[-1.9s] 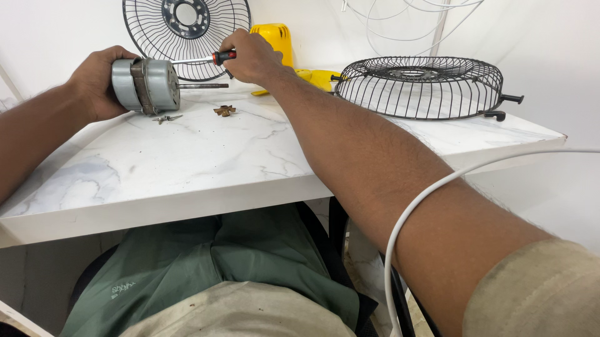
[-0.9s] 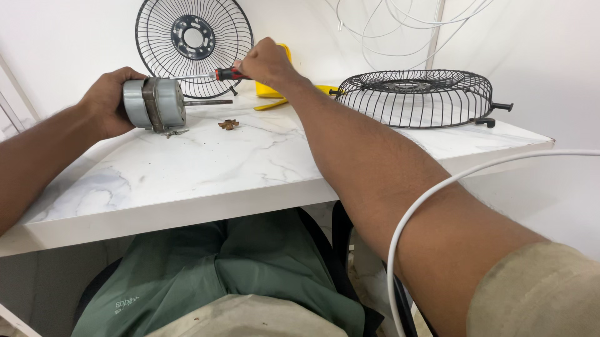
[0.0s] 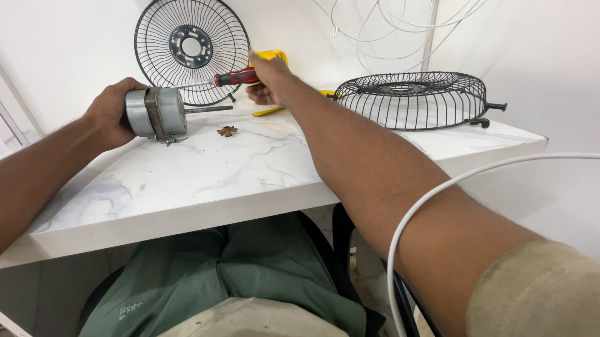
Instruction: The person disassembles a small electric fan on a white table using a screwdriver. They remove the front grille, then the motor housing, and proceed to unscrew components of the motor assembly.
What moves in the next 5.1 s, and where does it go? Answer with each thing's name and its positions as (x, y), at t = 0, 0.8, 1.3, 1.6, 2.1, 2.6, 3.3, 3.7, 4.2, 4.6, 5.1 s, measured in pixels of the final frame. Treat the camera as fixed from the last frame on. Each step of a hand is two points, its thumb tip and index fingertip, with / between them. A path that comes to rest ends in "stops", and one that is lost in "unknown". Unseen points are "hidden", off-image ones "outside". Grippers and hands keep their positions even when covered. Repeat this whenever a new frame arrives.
red and black screwdriver: (221, 80) (226, 79) (227, 81) (227, 88) (223, 90) (226, 87) (222, 83) (224, 88) (231, 84) stops
right hand: (251, 55)/(250, 77) (260, 57)/(254, 63) (262, 61)/(255, 70) (260, 78)/(253, 89) (259, 77)/(254, 92) (265, 73)/(261, 87) (251, 67)/(249, 72) (267, 69)/(256, 79) (255, 64)/(256, 76) (260, 61)/(256, 73) (263, 65)/(260, 67)

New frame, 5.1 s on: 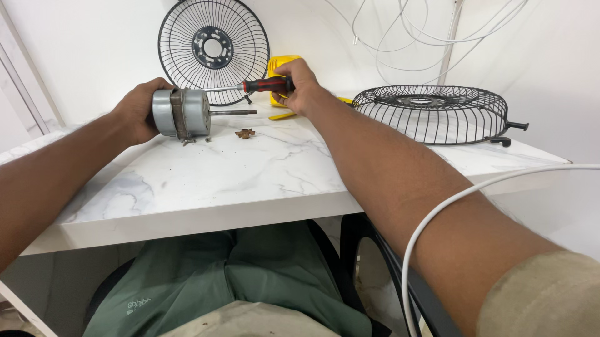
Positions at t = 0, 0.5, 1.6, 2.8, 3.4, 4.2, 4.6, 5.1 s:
right hand: (280, 70)/(277, 72) (282, 62)/(279, 63) (282, 78)/(277, 92) (283, 66)/(277, 79) (287, 77)/(274, 89) (281, 72)/(277, 75) (280, 62)/(278, 63) (278, 66)/(274, 73)

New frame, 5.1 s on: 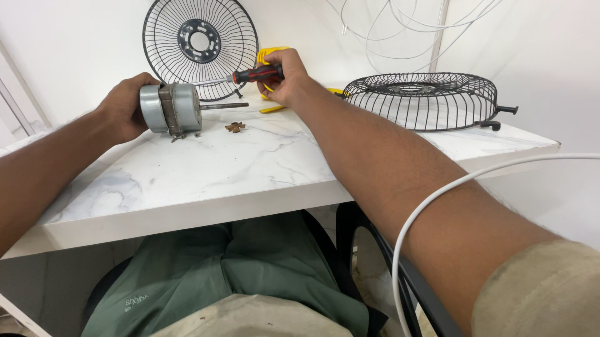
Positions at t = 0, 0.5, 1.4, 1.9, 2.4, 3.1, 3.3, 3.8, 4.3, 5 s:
right hand: (269, 57)/(265, 64) (276, 57)/(268, 65) (270, 45)/(267, 55) (272, 52)/(268, 61) (277, 58)/(269, 69) (270, 58)/(268, 66) (273, 57)/(269, 65) (277, 42)/(275, 60) (273, 71)/(270, 83) (277, 49)/(273, 48)

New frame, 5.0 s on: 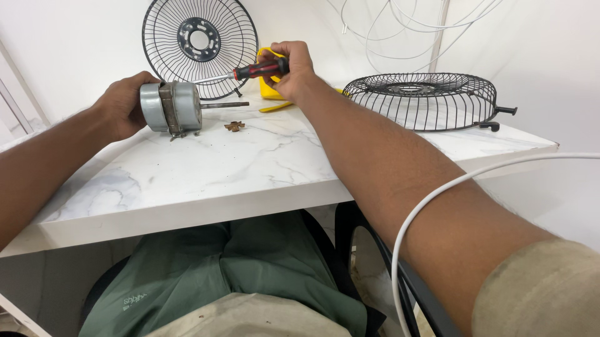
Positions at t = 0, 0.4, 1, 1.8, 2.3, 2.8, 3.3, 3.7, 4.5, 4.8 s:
red and black screwdriver: (240, 73) (240, 69) (241, 77) (240, 72) (241, 77) (238, 73) (239, 74) (241, 78) (254, 79) (258, 83)
left hand: (157, 81)/(161, 85) (157, 81)/(160, 85) (156, 80)/(160, 85) (156, 80)/(162, 85) (156, 81)/(160, 85) (156, 80)/(159, 85) (158, 81)/(161, 86) (157, 79)/(162, 84) (153, 118)/(149, 111) (154, 125)/(151, 120)
right hand: (275, 48)/(271, 47) (264, 51)/(272, 62) (278, 60)/(269, 69) (272, 55)/(268, 65) (273, 56)/(272, 57) (269, 55)/(270, 63) (273, 56)/(270, 63) (273, 63)/(270, 69) (286, 60)/(283, 65) (286, 57)/(285, 63)

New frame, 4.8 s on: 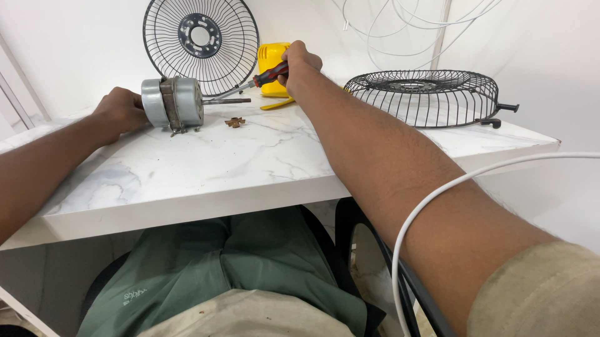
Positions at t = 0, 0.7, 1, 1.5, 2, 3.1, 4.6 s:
silver fan motor with shaft: (172, 103) (175, 102) (183, 96) stops
red and black screwdriver: (260, 80) (261, 68) (266, 72) (256, 83) (254, 85) (248, 68) (244, 81)
left hand: (155, 121)/(152, 116) (164, 104)/(176, 90) (175, 92)/(168, 78) (175, 123)/(157, 79) (190, 117)/(171, 74) (185, 101)/(170, 76) (170, 82)/(169, 77)
right hand: (288, 54)/(287, 60) (295, 51)/(291, 58) (305, 51)/(299, 61) (284, 57)/(286, 63) (281, 57)/(282, 65) (282, 51)/(281, 60) (271, 71)/(272, 78)

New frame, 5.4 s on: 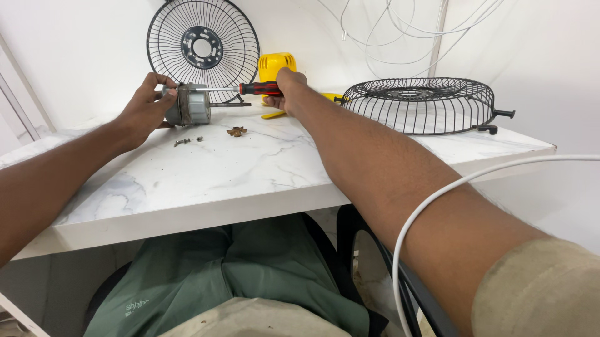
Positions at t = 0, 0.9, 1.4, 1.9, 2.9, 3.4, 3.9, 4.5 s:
right hand: (282, 77)/(273, 84) (279, 80)/(272, 87) (279, 71)/(269, 79) (285, 74)/(272, 83) (277, 66)/(271, 73) (275, 69)/(273, 78) (278, 70)/(273, 75) (285, 66)/(277, 69)

